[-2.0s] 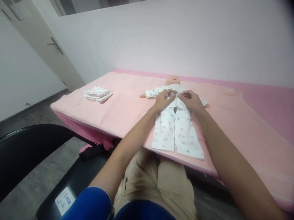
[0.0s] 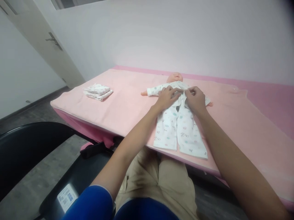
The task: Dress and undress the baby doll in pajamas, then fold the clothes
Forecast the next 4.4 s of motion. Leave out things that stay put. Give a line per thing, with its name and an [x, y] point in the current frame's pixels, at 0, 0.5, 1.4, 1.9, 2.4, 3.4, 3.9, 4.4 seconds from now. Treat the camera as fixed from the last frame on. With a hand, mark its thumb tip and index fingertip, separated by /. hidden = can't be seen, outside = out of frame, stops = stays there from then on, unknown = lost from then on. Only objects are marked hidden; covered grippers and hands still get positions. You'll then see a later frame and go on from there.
left hand: [182, 94]/[182, 93] [178, 86]/[178, 86] [176, 84]/[174, 88] [177, 84]/[174, 88] [178, 84]/[175, 87] [179, 82]/[176, 87] unknown
right hand: [186, 92]/[186, 93] [184, 86]/[185, 89] [178, 88]/[179, 89] [178, 86]/[179, 89] [178, 86]/[179, 88] [179, 86]/[180, 87] [178, 86]/[179, 86] [179, 86]/[180, 89]

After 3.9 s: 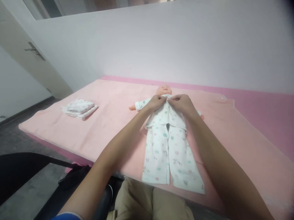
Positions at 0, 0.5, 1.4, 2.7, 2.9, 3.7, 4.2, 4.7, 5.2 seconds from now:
white printed pajama top: [167, 111] [167, 113] [165, 114] [165, 116] [165, 116] [166, 115] [166, 107] [142, 112] [144, 107]
white printed pajama pants: [170, 155] [170, 155] [170, 155] [170, 155] [170, 155] [170, 155] [170, 155] [170, 155] [168, 140]
right hand: [168, 102]/[169, 102] [170, 103]/[171, 105] [171, 100]/[170, 101] [168, 95]/[168, 97] [168, 96]/[169, 97] [170, 93]/[173, 94] [174, 122]/[177, 123] [212, 129]/[219, 134] [173, 108]/[177, 106]

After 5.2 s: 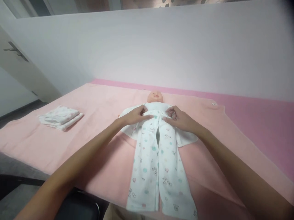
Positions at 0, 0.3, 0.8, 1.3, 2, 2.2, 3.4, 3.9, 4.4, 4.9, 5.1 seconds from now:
white printed pajama pants: [158, 156] [157, 166] [159, 180] [162, 204] outside outside outside outside hidden hidden hidden
left hand: [155, 117]/[146, 114] [152, 132]/[141, 125] [154, 150]/[145, 136] [156, 165]/[146, 146] [157, 196]/[147, 161] [157, 202]/[147, 163] [147, 197]/[145, 190] outside outside/[153, 188] [172, 88]/[146, 82] [158, 99]/[153, 74]
right hand: [163, 118]/[168, 115] [166, 130]/[177, 127] [170, 155]/[175, 141] [169, 166]/[177, 148] [175, 197]/[175, 160] [178, 206]/[175, 165] [189, 211]/[182, 209] outside unknown

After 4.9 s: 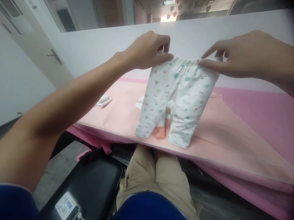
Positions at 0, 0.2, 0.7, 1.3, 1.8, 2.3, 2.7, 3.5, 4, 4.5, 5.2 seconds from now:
white printed pajama pants: [177, 97] [177, 98] [176, 101] [176, 99] [188, 93] [192, 80] [192, 79] [206, 66] [184, 107] [172, 127] [124, 113]
left hand: [174, 57]/[166, 59] [170, 63]/[167, 58] [174, 65]/[159, 65] [188, 52]/[176, 58] [231, 35]/[200, 36] [202, 32]/[207, 27] [217, 21]/[212, 28] [173, 122]/[169, 116] [144, 123]/[146, 119] [150, 111]/[151, 116] [120, 103]/[120, 98]
right hand: [197, 65]/[207, 62] [196, 72]/[212, 69] [195, 80]/[188, 71] [207, 82]/[196, 80] [201, 48]/[213, 51] [202, 33]/[220, 44] [200, 30]/[211, 16] unknown

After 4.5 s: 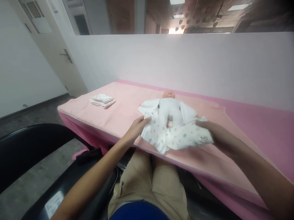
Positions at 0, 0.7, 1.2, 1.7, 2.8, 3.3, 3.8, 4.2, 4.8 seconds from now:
white printed pajama top: [151, 108] [151, 108] [151, 108] [151, 108] [153, 110] [155, 111] [159, 112] [159, 110] [158, 109]
white printed pajama pants: [174, 134] [127, 116] [92, 113] [89, 111] stops
baby doll: [170, 110] [170, 110] [170, 110] [170, 110] [169, 111] [171, 111] [177, 110] [177, 109] [172, 110]
left hand: [153, 117]/[153, 122] [124, 106]/[125, 101] [93, 102]/[84, 104] unknown
right hand: [194, 121]/[188, 124] [137, 120]/[140, 107] [123, 115]/[124, 117] [162, 107]/[163, 105] [158, 107]/[158, 101] [160, 103]/[162, 99] [170, 100]/[171, 95] [173, 99]/[173, 94] [165, 101]/[165, 96]

